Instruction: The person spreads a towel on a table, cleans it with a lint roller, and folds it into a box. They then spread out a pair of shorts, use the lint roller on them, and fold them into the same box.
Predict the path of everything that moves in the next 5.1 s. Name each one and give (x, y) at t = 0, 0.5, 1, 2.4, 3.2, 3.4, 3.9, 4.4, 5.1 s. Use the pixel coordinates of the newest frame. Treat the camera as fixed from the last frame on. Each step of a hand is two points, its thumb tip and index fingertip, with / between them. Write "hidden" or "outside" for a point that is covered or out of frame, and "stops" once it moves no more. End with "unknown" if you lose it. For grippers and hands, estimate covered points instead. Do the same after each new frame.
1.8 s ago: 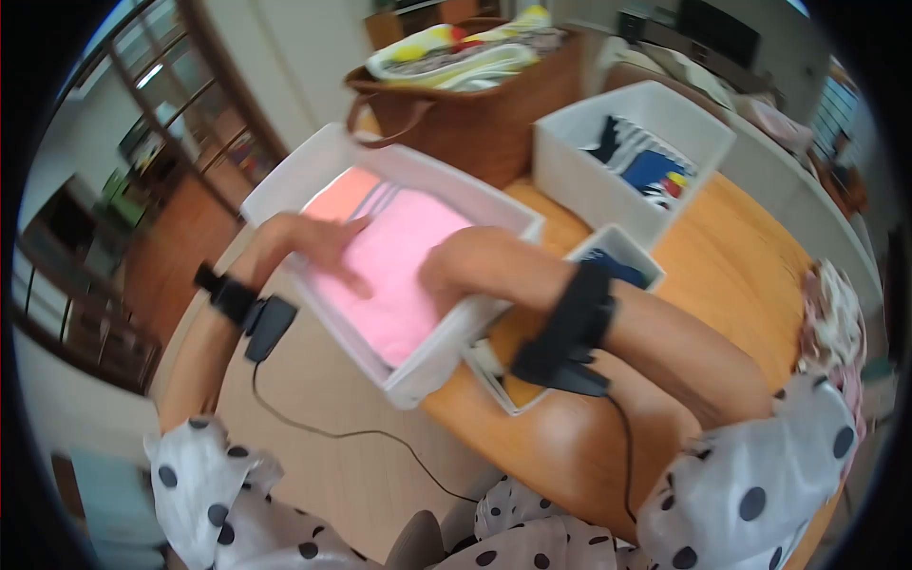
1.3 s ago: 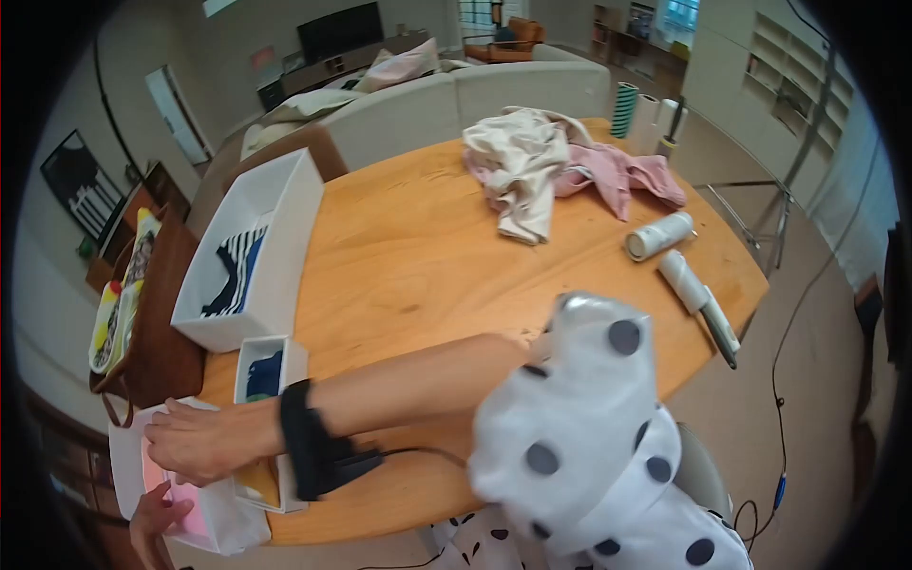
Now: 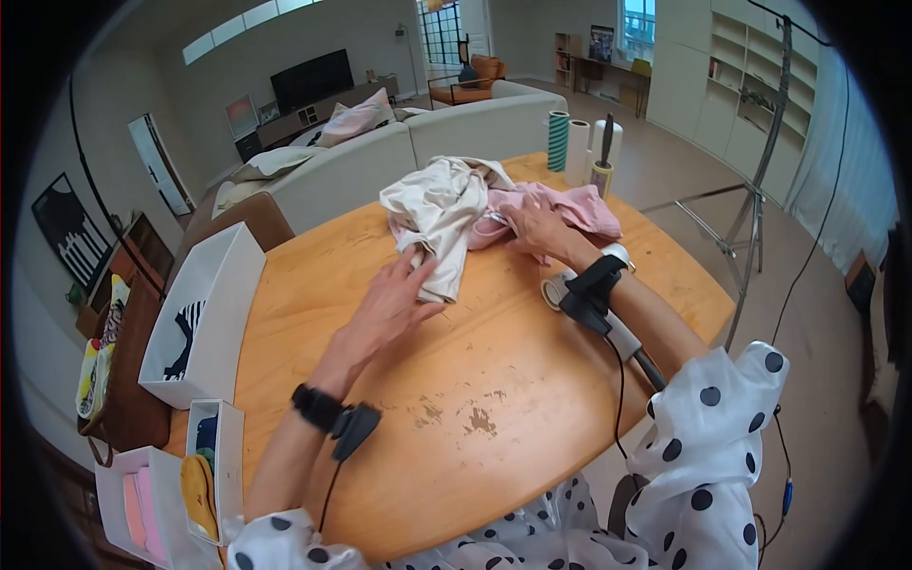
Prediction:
pink drawstring shorts: (560, 212) (555, 208) (525, 161) (337, 420) outside outside (392, 402) (389, 405) (418, 396)
cream garment: (439, 214) (439, 204) (434, 201) (456, 193) stops
left hand: (439, 309)/(429, 267) (431, 282)/(439, 252) (415, 280)/(422, 244) (269, 379)/(258, 359) outside outside (255, 317)/(240, 299) (327, 373)/(308, 341) (340, 457)/(327, 415)
right hand: (513, 242)/(501, 203) (510, 204)/(504, 201) (524, 115)/(515, 106) (406, 391)/(382, 326) outside/(621, 569) (635, 528)/(601, 526) (400, 256)/(377, 238) (421, 359)/(416, 311) (508, 371)/(497, 325)

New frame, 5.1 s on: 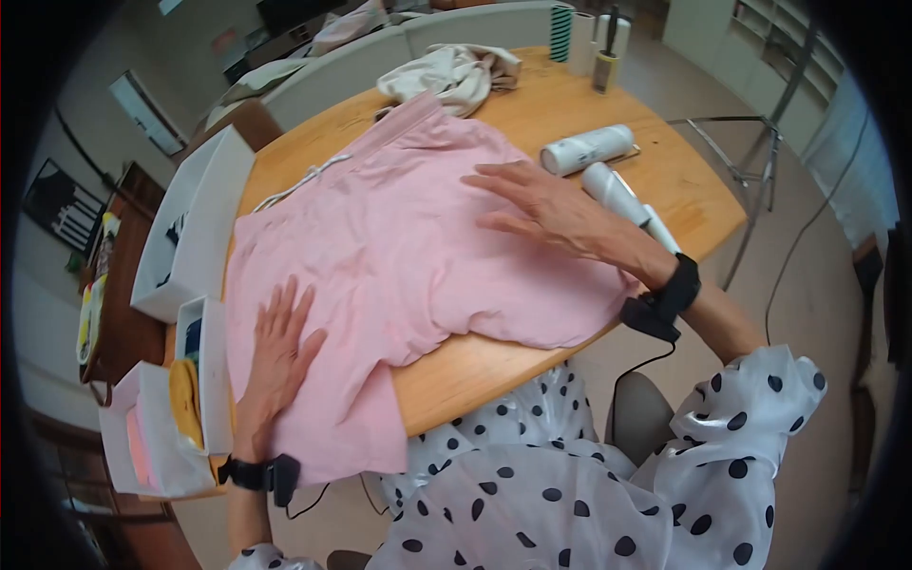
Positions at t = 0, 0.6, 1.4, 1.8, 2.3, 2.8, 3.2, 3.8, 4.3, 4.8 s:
pink drawstring shorts: (399, 256) (405, 242) (371, 289) (344, 304) (358, 282) stops
lint roller with dark gray handle: (623, 204) (622, 216) (462, 255) (458, 246) (296, 336) (288, 277) (289, 211) (246, 276) (283, 228) (310, 249)
left hand: (320, 337)/(308, 292) (480, 335)/(508, 283) (359, 456)/(336, 414) (276, 457)/(280, 418) (277, 395)/(255, 360) (382, 446)/(358, 379) (385, 450)/(358, 380) (326, 441)/(288, 389) (215, 267)/(216, 257) (328, 194)/(340, 208)
right hand: (497, 225)/(486, 179) (635, 245)/(645, 213) (507, 272)/(516, 256) (499, 258)/(510, 253) (353, 330)/(347, 313) (345, 268)/(330, 253) (337, 204)/(328, 189) (290, 266)/(285, 258) (334, 223)/(326, 209) (368, 251)/(347, 235)

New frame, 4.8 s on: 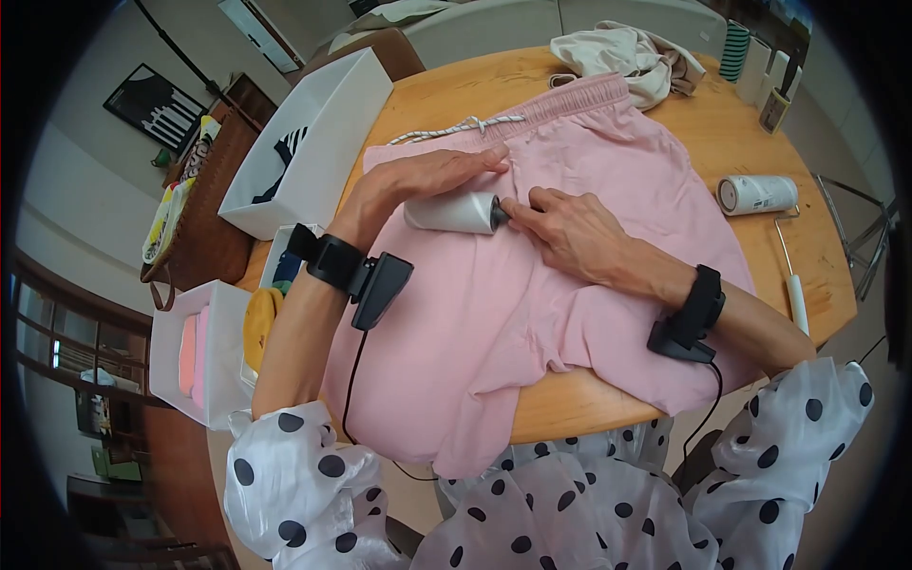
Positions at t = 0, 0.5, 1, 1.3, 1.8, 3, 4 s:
pink drawstring shorts: (527, 264) (527, 264) (527, 264) (511, 291) (480, 272) (473, 270) (540, 254)
lint roller with dark gray handle: (473, 212) (457, 323) (458, 385) (449, 296) (449, 276) (464, 295) (571, 312)
left hand: (501, 153)/(501, 170) (503, 177)/(500, 172) (470, 214)/(477, 170) (443, 228)/(452, 188) (357, 194)/(343, 174) (312, 378)/(304, 362) (502, 340)/(516, 286)
right hand: (531, 231)/(511, 206) (539, 338)/(499, 307) (556, 398)/(494, 373) (509, 301)/(485, 277) (509, 279)/(486, 256) (517, 293)/(496, 273) (654, 358)/(631, 317)

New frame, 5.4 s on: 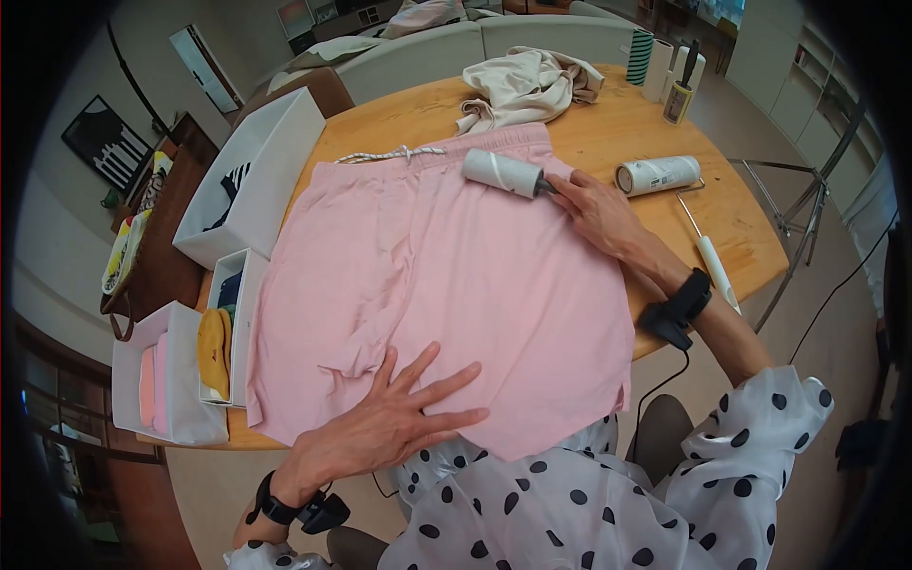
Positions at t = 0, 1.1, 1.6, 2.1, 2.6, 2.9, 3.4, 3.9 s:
pink drawstring shorts: (435, 285) (435, 285) (435, 285) (435, 285) (435, 285) (435, 285) (435, 285) (423, 265)
lint roller with dark gray handle: (520, 178) (514, 200) (550, 187) (541, 245) (561, 359) (516, 274) (523, 294) (530, 287)
left hand: (447, 440)/(483, 412) (458, 225)/(450, 187) (422, 198)/(411, 168) (493, 185)/(498, 178) (497, 218)/(494, 186) (496, 211)/(493, 180) (401, 350)/(415, 332) (458, 312)/(457, 288)
right hand: (562, 200)/(551, 174) (559, 237)/(549, 212) (598, 219)/(582, 187) (608, 263)/(576, 236) (637, 359)/(593, 335) (593, 303)/(554, 270) (586, 303)/(560, 280) (582, 298)/(558, 274)

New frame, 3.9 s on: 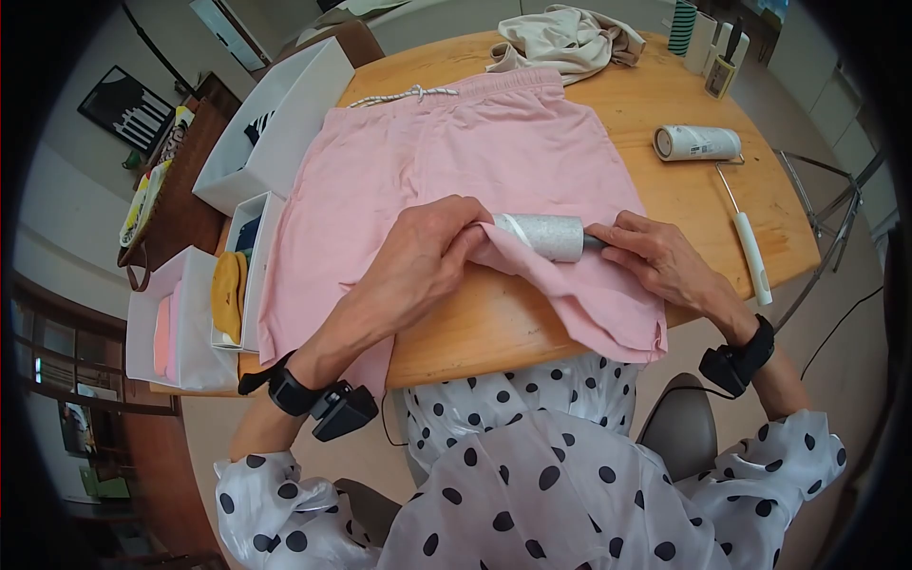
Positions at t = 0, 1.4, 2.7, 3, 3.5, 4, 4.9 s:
pink drawstring shorts: (449, 207) (463, 227) stops
lint roller with dark gray handle: (560, 239) (512, 203) (560, 258) (614, 234) (525, 259) (598, 204) (628, 264)
left hand: (483, 256)/(483, 232) (480, 172)/(487, 140) (487, 274)/(478, 209) (494, 307)/(476, 230) (501, 318)/(459, 225) unknown
right hand: (614, 256)/(590, 228) (578, 213)/(546, 187) (611, 345)/(594, 270) (642, 323)/(635, 251) (586, 343)/(565, 266) (628, 282)/(623, 220) (650, 344)/(650, 279)

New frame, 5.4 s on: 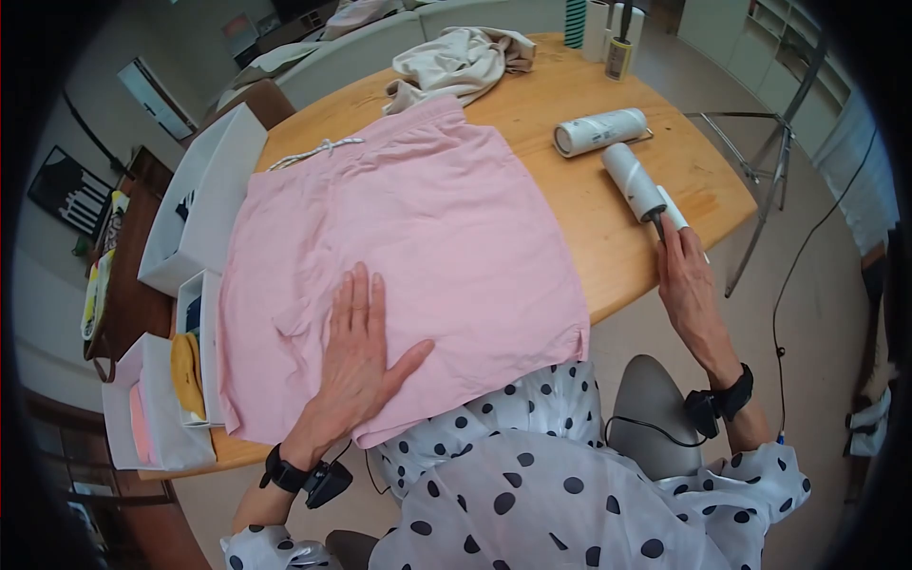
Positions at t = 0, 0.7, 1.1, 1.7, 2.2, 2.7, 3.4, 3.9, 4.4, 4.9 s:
left hand: (421, 347)/(371, 279) (426, 350)/(388, 282) (421, 355)/(380, 281) (374, 436)/(370, 399) (387, 351)/(364, 291) (396, 354)/(363, 286) (382, 253)/(358, 207) (404, 250)/(377, 199) (505, 295)/(507, 233) (455, 252)/(432, 191)
right hand: (662, 248)/(664, 215) (666, 242)/(663, 210) (572, 307)/(546, 277) (518, 300)/(493, 271) (404, 320)/(378, 262) (451, 244)/(442, 191) unknown

